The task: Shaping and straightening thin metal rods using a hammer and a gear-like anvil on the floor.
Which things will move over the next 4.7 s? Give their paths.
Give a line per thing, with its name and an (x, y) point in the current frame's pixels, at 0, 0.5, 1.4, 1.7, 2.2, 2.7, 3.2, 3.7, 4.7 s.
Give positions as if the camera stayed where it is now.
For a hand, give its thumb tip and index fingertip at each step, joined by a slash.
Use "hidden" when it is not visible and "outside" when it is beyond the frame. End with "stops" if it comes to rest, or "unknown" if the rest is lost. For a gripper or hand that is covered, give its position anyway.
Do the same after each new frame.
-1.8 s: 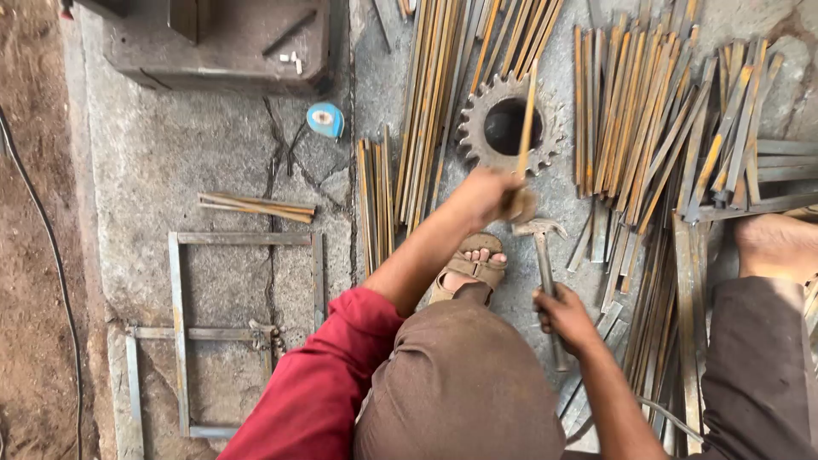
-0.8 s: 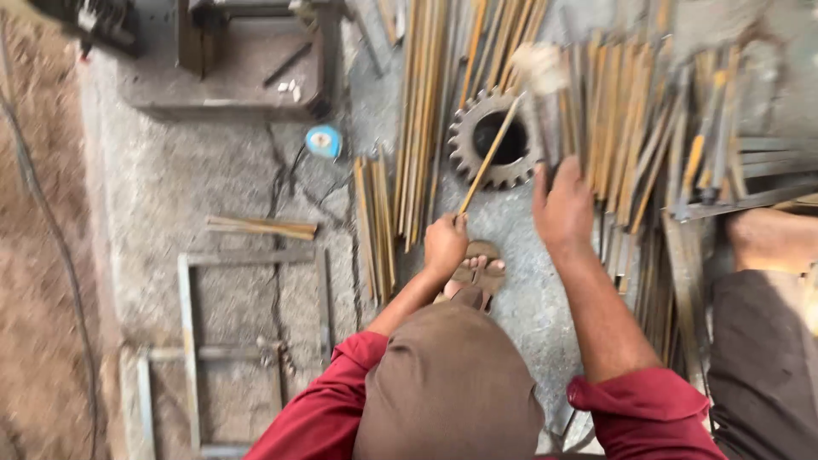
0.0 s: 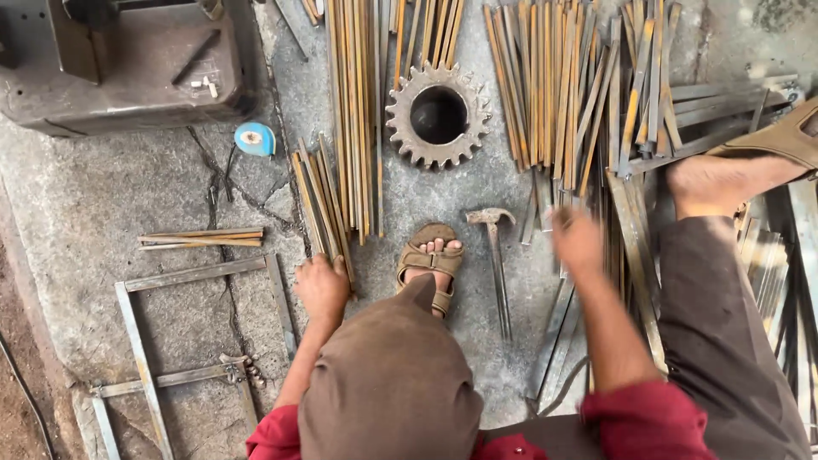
claw hammer: (497, 266) (497, 266) (492, 273) (495, 271) (480, 167) (463, 166) (505, 245) (501, 264) (487, 266)
thin rusty metal rod: hidden (583, 118) (454, 122) (449, 125) (432, 135) (422, 154) (456, 136) (473, 126) (445, 179)
left hand: (341, 256)/(327, 260) (351, 255)/(338, 247) (450, 130)/(466, 141) (449, 133)/(467, 143) (425, 186)/(407, 187) (415, 204)/(417, 212) (451, 150)/(467, 160) (469, 139)/(495, 143) (442, 196)/(466, 212)
right hand: (555, 216)/(559, 212) (570, 177)/(573, 165) (483, 297)/(503, 283) (485, 293)/(488, 293) (481, 199)/(492, 197) (476, 193)/(489, 186) (498, 278)/(504, 288) (496, 290)/(507, 300) (472, 191)/(470, 176)

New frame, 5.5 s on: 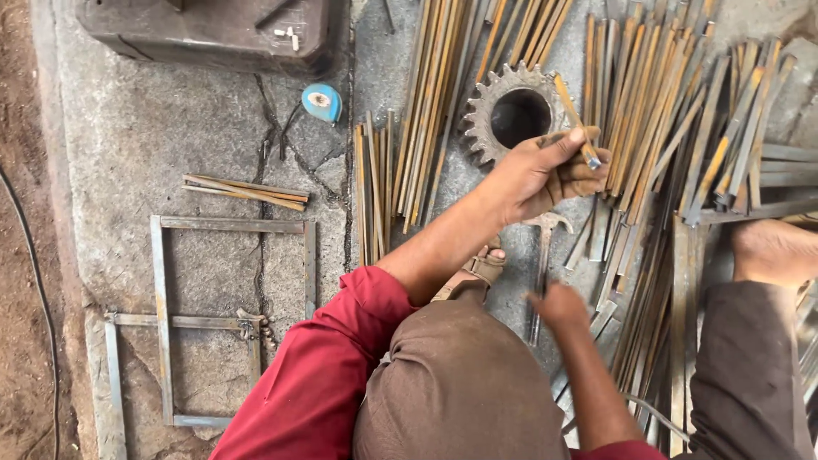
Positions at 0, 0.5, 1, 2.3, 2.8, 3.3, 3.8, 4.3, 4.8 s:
claw hammer: (541, 271) (590, 255) (665, 144) (544, 271) (547, 273) (644, 229) (690, 107) (558, 284) (529, 286)
thin rusty metal rod: (576, 120) (525, 132) (525, 130) (580, 126) (558, 138) (534, 116) (510, 146) (396, 199) hidden
left hand: (574, 133)/(599, 134) (484, 183)/(478, 193) (484, 184)/(475, 193) (575, 139)/(601, 146) (555, 169)/(570, 183) (497, 170)/(496, 188) (476, 199)/(474, 214) (412, 225)/(417, 231) (391, 243)/(366, 226)
right hand: (527, 293)/(553, 289) (567, 319)/(563, 306) (602, 193)/(612, 192) (532, 307)/(543, 315) (536, 306)/(547, 312) (591, 244)/(597, 245) (625, 159)/(642, 158) (547, 323)/(547, 324) (648, 199)/(654, 194)

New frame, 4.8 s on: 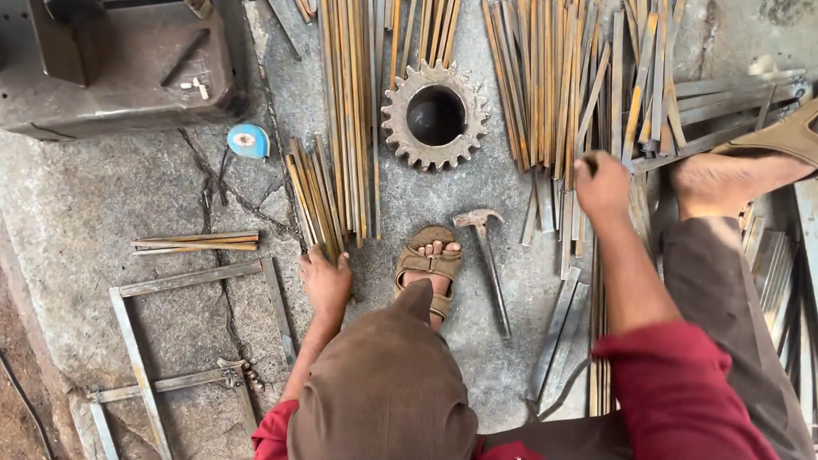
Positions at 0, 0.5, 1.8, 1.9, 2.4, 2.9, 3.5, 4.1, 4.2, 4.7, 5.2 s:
claw hammer: (491, 266) (491, 266) (488, 264) (489, 264) (485, 264) (535, 162) (489, 114) (488, 288) (488, 288) (488, 288) (496, 278)
thin rusty metal rod: (593, 102) (550, 110) (442, 106) (445, 106) (441, 105) (431, 139) (434, 146) (461, 239) (410, 217) (455, 121) (455, 100)
left hand: (345, 257)/(318, 246) (366, 234)/(353, 225) (439, 128)/(464, 113) (442, 126)/(466, 111) (443, 118)/(459, 130) (419, 209)/(422, 224) (422, 217)/(420, 214) (449, 252)/(456, 257) (399, 194)/(433, 216) (456, 159)/(476, 157) (461, 123)/(488, 112)
right hand: (579, 161)/(584, 156) (529, 190)/(529, 177) (486, 298)/(505, 280) (485, 298)/(504, 281) (473, 297)/(482, 295) (497, 197)/(508, 193) (490, 147)/(515, 133) (493, 225)/(486, 197) (482, 217)/(481, 203) (488, 159)/(476, 164) (495, 299)/(515, 283)

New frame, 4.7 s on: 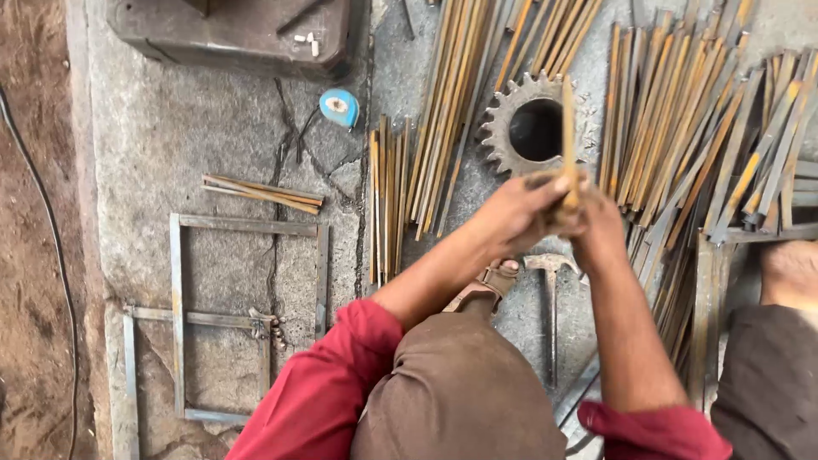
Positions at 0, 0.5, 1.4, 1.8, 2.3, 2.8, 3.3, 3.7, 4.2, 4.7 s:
claw hammer: (552, 314) (551, 306) (594, 167) (594, 298) (564, 295) (564, 295) (564, 295) (572, 298) (576, 303) (610, 286)
thin rusty metal rod: (569, 141) (589, 121) (541, 145) (456, 208) (409, 181) (403, 203) stops
thin rusty metal rod: hidden hidden hidden hidden (741, 125) (713, 109) (546, 152) (590, 126) (589, 132) (553, 120)
left hand: (564, 180)/(582, 182) (587, 145)/(614, 140) (506, 200)/(497, 216) (443, 243)/(452, 236) (404, 235)/(389, 219) (449, 240)/(442, 228) (534, 186)/(545, 185) (581, 138)/(607, 138) (583, 143)/(610, 150) (523, 185)/(514, 193)
right hand: (583, 186)/(568, 188) (540, 326)/(564, 316) (576, 198)/(593, 193) (580, 309)/(584, 315) (692, 177)/(710, 171) (682, 165)/(690, 161) (560, 147)/(548, 152) (551, 315)/(576, 326) (555, 323)/(556, 323) (585, 319)/(587, 317)

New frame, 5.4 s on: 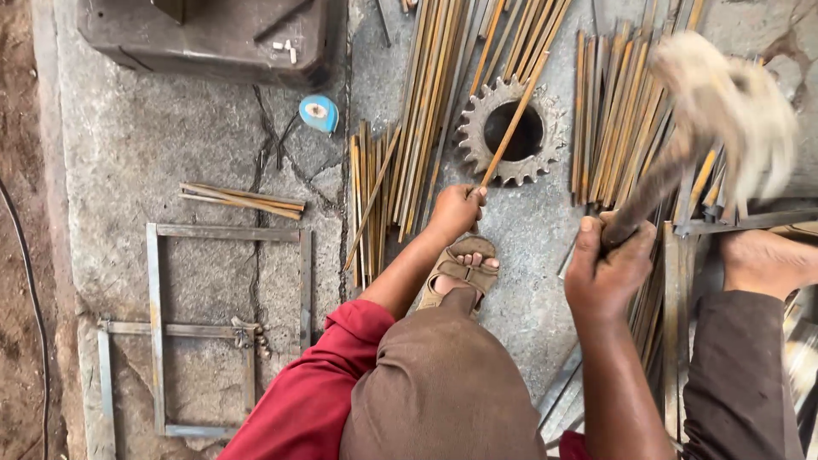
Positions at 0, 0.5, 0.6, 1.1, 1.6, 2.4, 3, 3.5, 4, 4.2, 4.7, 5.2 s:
claw hammer: (654, 185) (641, 151) (563, 157) (527, 290) (530, 286) (594, 256) (630, 204) (517, 303) (517, 303) (517, 303) (540, 288) (599, 158)
thin rusty metal rod: (514, 124) (504, 157) (505, 160) (534, 161) (562, 148) (535, 150) (530, 129) (519, 257) (495, 186) (490, 160) (499, 160) (539, 131)
left hand: (485, 189)/(482, 206) (473, 220)/(469, 238) (473, 221)/(468, 239) (526, 191)/(543, 193) (574, 155)/(595, 165) (497, 207)/(494, 205) (488, 190)/(479, 196) (509, 272)/(519, 267) (511, 229)/(520, 234) (524, 180)/(544, 176) (540, 176)/(538, 189) (485, 173)/(485, 190)
right hand: (585, 220)/(603, 220) (591, 179)/(604, 179) (547, 197)/(567, 195) (513, 320)/(523, 316) (516, 322)/(536, 321) (576, 292)/(580, 292) (584, 240)/(585, 249) (549, 262)/(574, 219) (512, 164)/(517, 176) (562, 166)/(544, 183) (532, 315)/(547, 309) (567, 185)/(564, 180)

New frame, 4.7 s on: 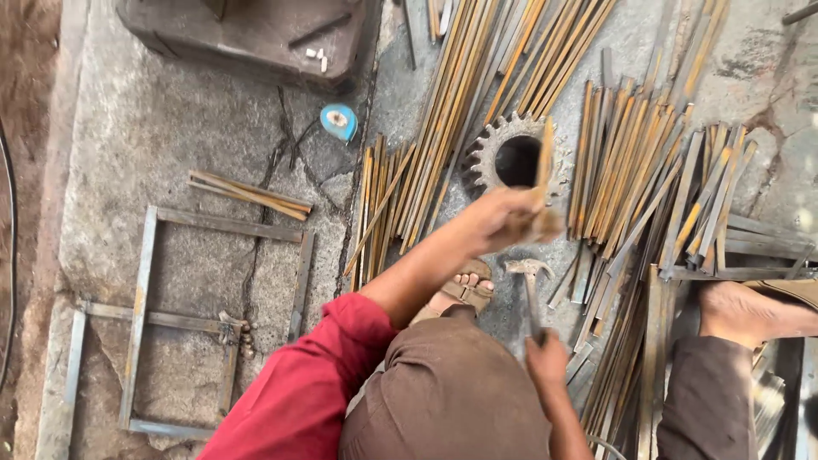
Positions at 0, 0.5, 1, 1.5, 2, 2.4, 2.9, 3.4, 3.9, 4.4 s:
claw hammer: (534, 310) (609, 182) (642, 171) (540, 366) (541, 321) (525, 290) (525, 290) (525, 290) (530, 293) (544, 284)
thin rusty metal rod: (544, 166) (567, 157) (573, 164) (503, 169) (430, 173) (371, 177) stops
thin rusty metal rod: hidden hidden hidden hidden hidden hidden (634, 150) (515, 153) (548, 136) (532, 148)
left hand: (546, 199)/(543, 212) (489, 195)/(487, 211) (486, 188)/(484, 206) (435, 276)/(437, 269) (345, 247)/(331, 241) (372, 256)/(368, 249) (392, 246)/(387, 235) (493, 194)/(498, 200) (544, 148)/(558, 157) (525, 185)/(527, 199)
right hand: (522, 338)/(537, 333) (569, 210)/(565, 205) (580, 199)/(598, 195) (512, 357)/(517, 352) (513, 310)/(527, 308) (563, 261)/(569, 262) (587, 205)/(601, 199) (497, 208)/(500, 194) (517, 326)/(539, 318) (537, 306)/(549, 305)

